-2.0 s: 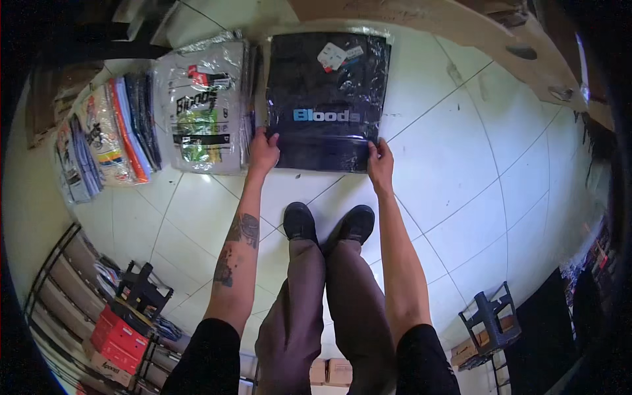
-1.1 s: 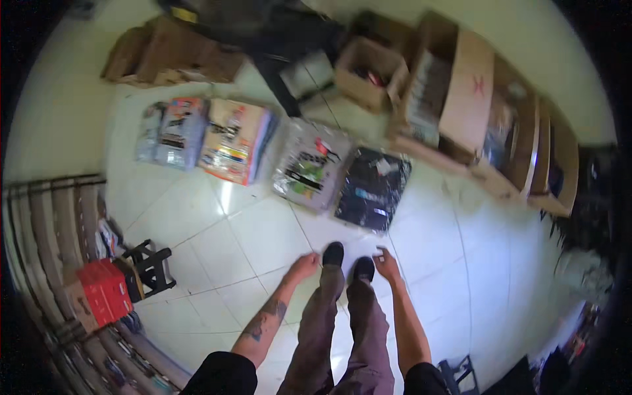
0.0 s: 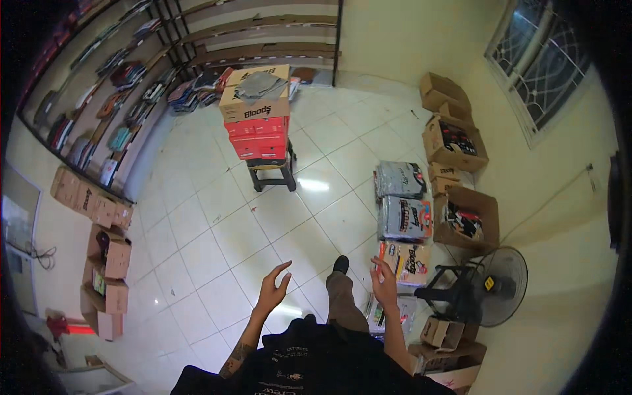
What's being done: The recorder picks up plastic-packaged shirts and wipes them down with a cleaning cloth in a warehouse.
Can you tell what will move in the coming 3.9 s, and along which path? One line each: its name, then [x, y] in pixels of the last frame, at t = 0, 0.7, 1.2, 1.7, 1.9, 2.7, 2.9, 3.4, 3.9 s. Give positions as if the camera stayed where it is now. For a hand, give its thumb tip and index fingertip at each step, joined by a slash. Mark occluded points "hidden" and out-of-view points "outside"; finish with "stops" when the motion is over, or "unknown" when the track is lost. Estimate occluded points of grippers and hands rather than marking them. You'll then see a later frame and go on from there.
left hand: [290, 275]/[290, 263] [258, 158]/[254, 151] [223, 116]/[217, 113] [233, 105]/[228, 101] [234, 102]/[231, 99] [229, 90]/[225, 89] [242, 84]/[237, 81] [296, 67]/[289, 64] [301, 61]/[295, 58]
right hand: [372, 269]/[373, 260] [346, 142]/[344, 139] [304, 87]/[306, 92] [294, 89]/[299, 93] [295, 91]/[299, 96] [292, 90]/[300, 90] [299, 85]/[304, 86] [337, 67]/[338, 68] [329, 58]/[329, 61]

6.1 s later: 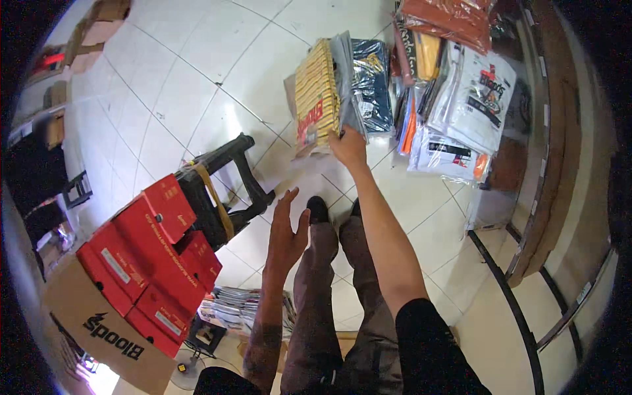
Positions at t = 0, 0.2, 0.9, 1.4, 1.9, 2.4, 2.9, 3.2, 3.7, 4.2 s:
stack of packaged yellow striped shirts: [318, 97] [327, 116] [366, 265] outside outside outside [109, 344] [69, 316] [51, 300] [61, 340]
grey cleaning cloth: [89, 342] [89, 342] [89, 342] [89, 342] [89, 342] [89, 342] [89, 342] [89, 342] [106, 312] [149, 393]
left hand: [306, 211]/[295, 190] [303, 222]/[292, 200] [322, 294]/[319, 247] outside unknown
right hand: [332, 130]/[342, 132] [359, 141]/[363, 146] [394, 305]/[396, 294] unknown

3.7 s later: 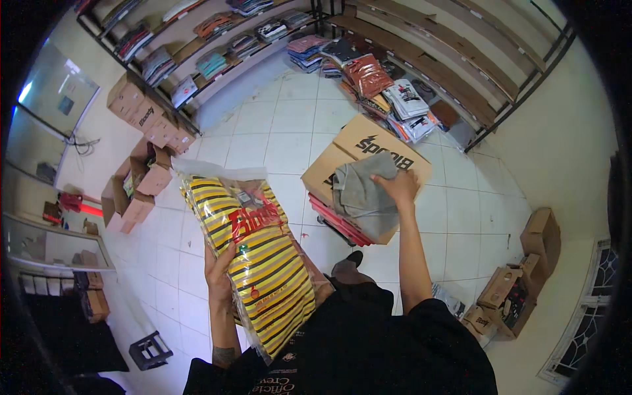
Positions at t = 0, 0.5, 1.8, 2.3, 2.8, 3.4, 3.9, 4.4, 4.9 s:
stack of packaged yellow striped shirts: [259, 259] [338, 194] [373, 169] [373, 169] [373, 169] [367, 179] [367, 177] stops
grey cleaning cloth: [365, 190] [439, 231] [411, 207] [408, 225] [419, 225] [413, 233] [428, 225] [378, 190] [391, 192]
left hand: [232, 244]/[221, 220] [334, 159]/[332, 135] [393, 177]/[392, 164] [382, 165]/[386, 173] [357, 177]/[355, 178] [330, 173]/[317, 168] [330, 172]/[324, 163] [331, 168]/[325, 156] [339, 168]/[347, 152]
right hand: [373, 176]/[396, 170] [457, 230]/[446, 224] [415, 225]/[418, 219] [436, 238]/[427, 229] [452, 244]/[441, 227] [446, 254]/[438, 239] [443, 245]/[440, 236] [351, 204]/[388, 186] [380, 186]/[401, 175]

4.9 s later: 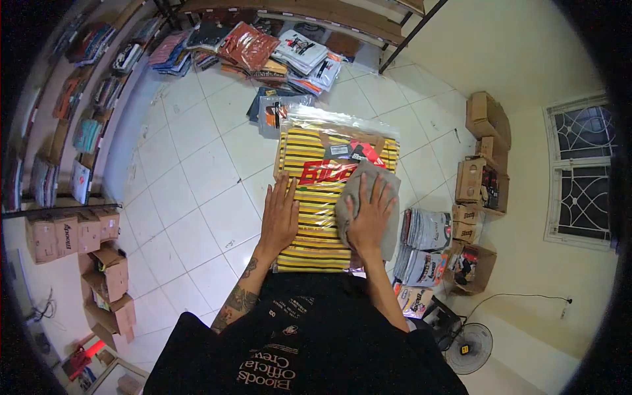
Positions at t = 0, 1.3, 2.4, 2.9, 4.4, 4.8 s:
grey cleaning cloth: [368, 207] [339, 231] [364, 232] [368, 158] [322, 171] [341, 224]
left hand: [296, 203]/[294, 179] [283, 200]/[281, 171] [284, 190]/[289, 170] [287, 191]/[292, 170] [284, 193]/[283, 172] [287, 190]/[288, 166]
right hand: [348, 199]/[365, 175] [311, 251]/[302, 233] [346, 250]/[339, 232] [343, 148]/[346, 127] [294, 187]/[282, 170] [319, 250]/[307, 236]

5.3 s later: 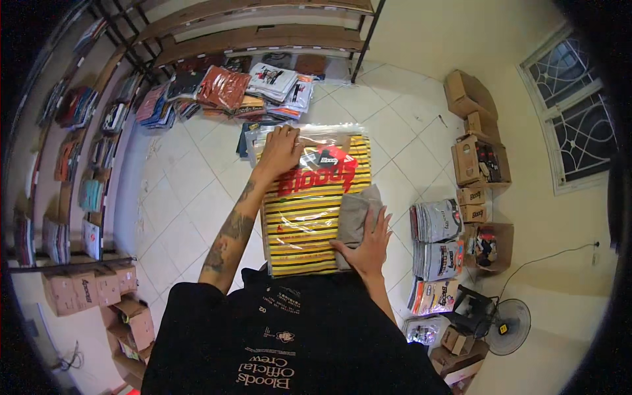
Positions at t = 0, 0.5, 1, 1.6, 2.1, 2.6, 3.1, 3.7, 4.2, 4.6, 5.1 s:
grey cleaning cloth: [357, 222] [377, 216] [387, 215] [383, 209] [284, 211] [355, 211] [288, 208] [352, 210] [297, 201] [343, 211] [302, 192]
left hand: [301, 146]/[297, 133] [305, 135]/[298, 123] [308, 195]/[315, 183] [302, 268]/[315, 258] [294, 279]/[313, 270] [301, 281]/[317, 272] stops
right hand: [338, 239]/[367, 208] [374, 220]/[387, 201] [387, 214]/[379, 212] [375, 222]/[380, 192] [278, 248]/[252, 220] [353, 244]/[335, 210] [284, 243]/[257, 214] [348, 242]/[338, 205] [295, 238]/[268, 208] [344, 248]/[322, 212] [293, 229]/[274, 195]

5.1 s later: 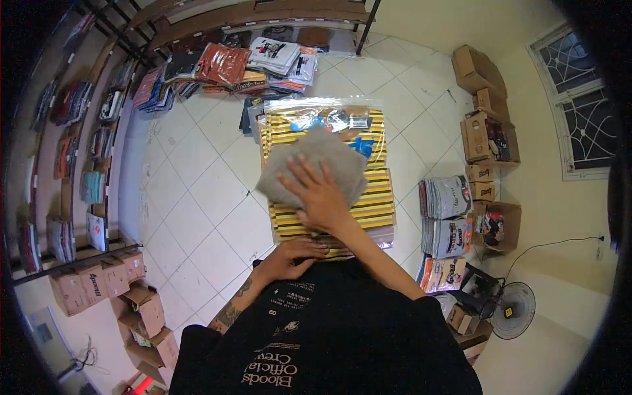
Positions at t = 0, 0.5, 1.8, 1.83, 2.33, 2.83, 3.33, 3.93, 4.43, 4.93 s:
grey cleaning cloth: [312, 170] [357, 191] [363, 128] [368, 128] [312, 123] [348, 122] [322, 123] [357, 121] [327, 118] [329, 126]
right hand: [303, 209]/[282, 174] [355, 230]/[335, 195] [345, 142]/[347, 114] [351, 141]/[357, 113] [295, 145]/[290, 116] [344, 149]/[331, 120] [307, 144]/[300, 113] [355, 144]/[345, 116] [312, 139]/[308, 108] [335, 158]/[323, 135]

